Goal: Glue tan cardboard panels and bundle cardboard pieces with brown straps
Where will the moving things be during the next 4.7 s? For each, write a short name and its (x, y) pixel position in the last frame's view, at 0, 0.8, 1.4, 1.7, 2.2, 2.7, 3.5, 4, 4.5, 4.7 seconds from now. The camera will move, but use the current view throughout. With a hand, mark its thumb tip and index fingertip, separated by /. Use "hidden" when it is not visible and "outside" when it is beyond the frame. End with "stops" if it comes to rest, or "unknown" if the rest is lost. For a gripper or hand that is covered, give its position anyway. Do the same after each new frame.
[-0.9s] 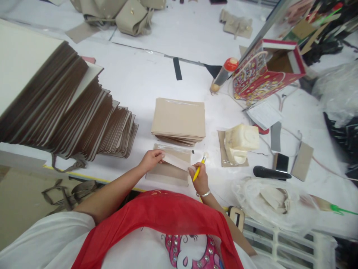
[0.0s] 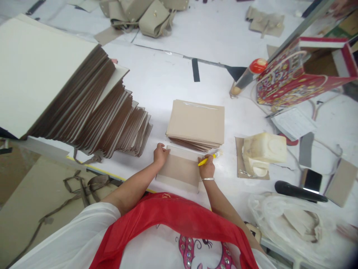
yellow-handled glue brush: (208, 159) (210, 162) (209, 181) (205, 185) (188, 206) (213, 198) (266, 146) (196, 97) (249, 110) (235, 149)
narrow beige strip: (183, 154) (186, 156) (176, 165) (176, 165) hidden hidden hidden hidden hidden hidden
pale grey backing panel: (39, 71) (39, 71) (39, 71) (39, 71) (100, 157) (179, 183) stops
left hand: (169, 150)/(165, 147) (169, 152)/(164, 147) (151, 174)/(151, 163) unknown
right hand: (200, 158)/(205, 157) (203, 162)/(208, 158) (205, 190)/(202, 182) unknown

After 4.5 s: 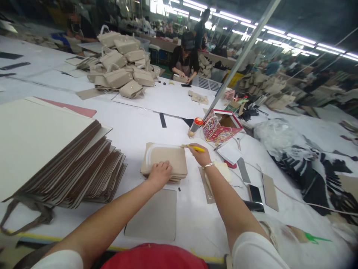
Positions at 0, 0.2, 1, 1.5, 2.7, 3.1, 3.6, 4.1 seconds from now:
yellow-handled glue brush: (194, 148) (192, 175) (196, 190) (194, 217) (177, 208) (177, 207) (176, 204) (179, 202)
tan cardboard panel: (165, 158) (165, 158) (159, 158) (162, 205) (152, 206) stops
left hand: (169, 176)/(170, 169) (169, 175)/(171, 166) (154, 181)/(150, 172) (135, 208)/(136, 210) (132, 211)/(127, 221) (133, 211)/(127, 221) (133, 210)/(127, 218) (132, 213)/(123, 215)
right hand: (190, 148)/(190, 148) (189, 175)/(186, 171) (190, 186)/(192, 185) (187, 214)/(189, 213) (172, 207)/(174, 206) (172, 208)/(174, 206) (171, 208)/(173, 205) (170, 207)/(177, 203)

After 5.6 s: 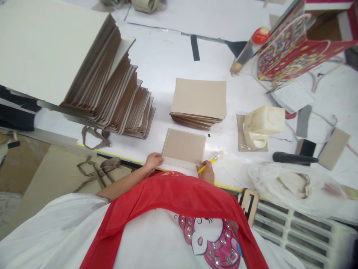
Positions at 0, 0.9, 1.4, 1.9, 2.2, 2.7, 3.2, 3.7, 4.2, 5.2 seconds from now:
yellow-handled glue brush: (209, 164) (208, 162) (208, 161) (212, 161) (214, 159) (212, 156) (211, 152) (210, 152) (210, 150) (208, 150)
left hand: (163, 159)/(162, 156) (164, 155)/(165, 155) (168, 151)/(168, 153) (169, 148)/(167, 149) (168, 149)/(167, 149) (167, 148)/(167, 151) (167, 148)/(166, 152) (168, 147)/(165, 152) (168, 148)/(165, 151) (167, 148)/(163, 148)
right hand: (199, 166)/(203, 164) (198, 166)/(202, 162) (199, 165)/(202, 161) (202, 163)/(207, 160) (206, 160)/(209, 158) (205, 156)/(207, 155) (204, 153)/(206, 152) stops

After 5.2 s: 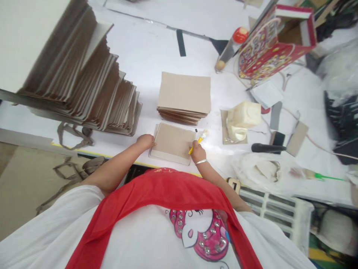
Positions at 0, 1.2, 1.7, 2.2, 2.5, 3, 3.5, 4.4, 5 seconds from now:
yellow-handled glue brush: (196, 144) (203, 142) (210, 156) (209, 150) (209, 150) (200, 147) (194, 145) (196, 133) (195, 134)
narrow beige strip: hidden hidden hidden (204, 154) (204, 152) (187, 143) (175, 139) (175, 128) (176, 129)
left hand: (156, 144)/(152, 144) (167, 159)/(172, 151) (168, 159)/(172, 152) (192, 155)/(190, 148) (193, 153)/(192, 155) (174, 148)/(173, 151) (162, 136)/(162, 140) (161, 130)/(160, 134) (162, 130)/(160, 134)
right hand: (192, 148)/(195, 145) (201, 140)/(200, 140) (207, 160)/(205, 156) (204, 153)/(202, 152) (199, 154)/(202, 149) (189, 150)/(193, 146) (187, 149)/(190, 145) (189, 133)/(193, 131) (189, 133)/(193, 131)

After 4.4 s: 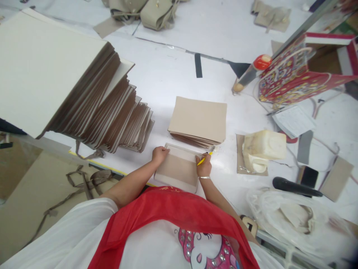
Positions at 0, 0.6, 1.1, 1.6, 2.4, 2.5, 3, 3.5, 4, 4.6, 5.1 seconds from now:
yellow-handled glue brush: (205, 158) (204, 159) (217, 164) (213, 172) (211, 205) (210, 199) (202, 176) (269, 173) (191, 108) (260, 102) (238, 181)
pale grey backing panel: (44, 67) (44, 67) (44, 67) (44, 67) (165, 178) (173, 181) (178, 171) (173, 184) stops
left hand: (169, 150)/(166, 153) (169, 150)/(167, 154) (162, 153)/(160, 154) (67, 145)/outside (139, 190)/(132, 173) (147, 181)/(147, 171) (161, 169)/(156, 171) (174, 161)/(176, 153) (200, 149)/(203, 134) (200, 148)/(206, 136) (199, 139)/(202, 133)
right hand: (197, 157)/(202, 155) (198, 156)/(202, 155) (204, 162)/(211, 159) (198, 175)/(203, 167) (198, 201)/(204, 202) (201, 198)/(205, 197) (196, 177)/(198, 176) (262, 170)/(260, 157) (185, 105)/(187, 109) (252, 99)/(248, 102) (234, 178)/(229, 169)

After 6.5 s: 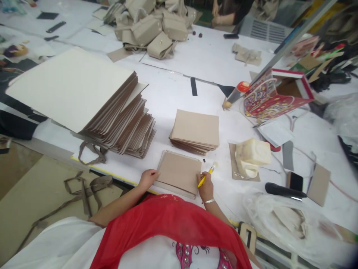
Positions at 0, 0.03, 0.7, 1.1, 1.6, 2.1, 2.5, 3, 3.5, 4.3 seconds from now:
yellow-handled glue brush: (206, 176) (205, 175) (200, 172) (201, 172) (199, 171) (199, 169) (211, 170) (175, 155) (213, 170) (291, 219)
left hand: (159, 173)/(158, 176) (159, 173)/(158, 177) (158, 171)/(157, 176) (159, 172)/(156, 177) (159, 172)/(157, 176) (158, 172)/(156, 175) (159, 170)/(155, 170) (171, 178)/(174, 173) (170, 178)/(175, 173) (173, 180)/(175, 173)
right hand: (199, 175)/(202, 174) (198, 175)/(201, 173) (195, 172)/(197, 170) (195, 172)/(197, 170) (195, 171)/(197, 170) (194, 171)/(197, 169) (200, 172)/(208, 169) (176, 154)/(174, 154) (210, 167)/(208, 168) (286, 222)/(284, 217)

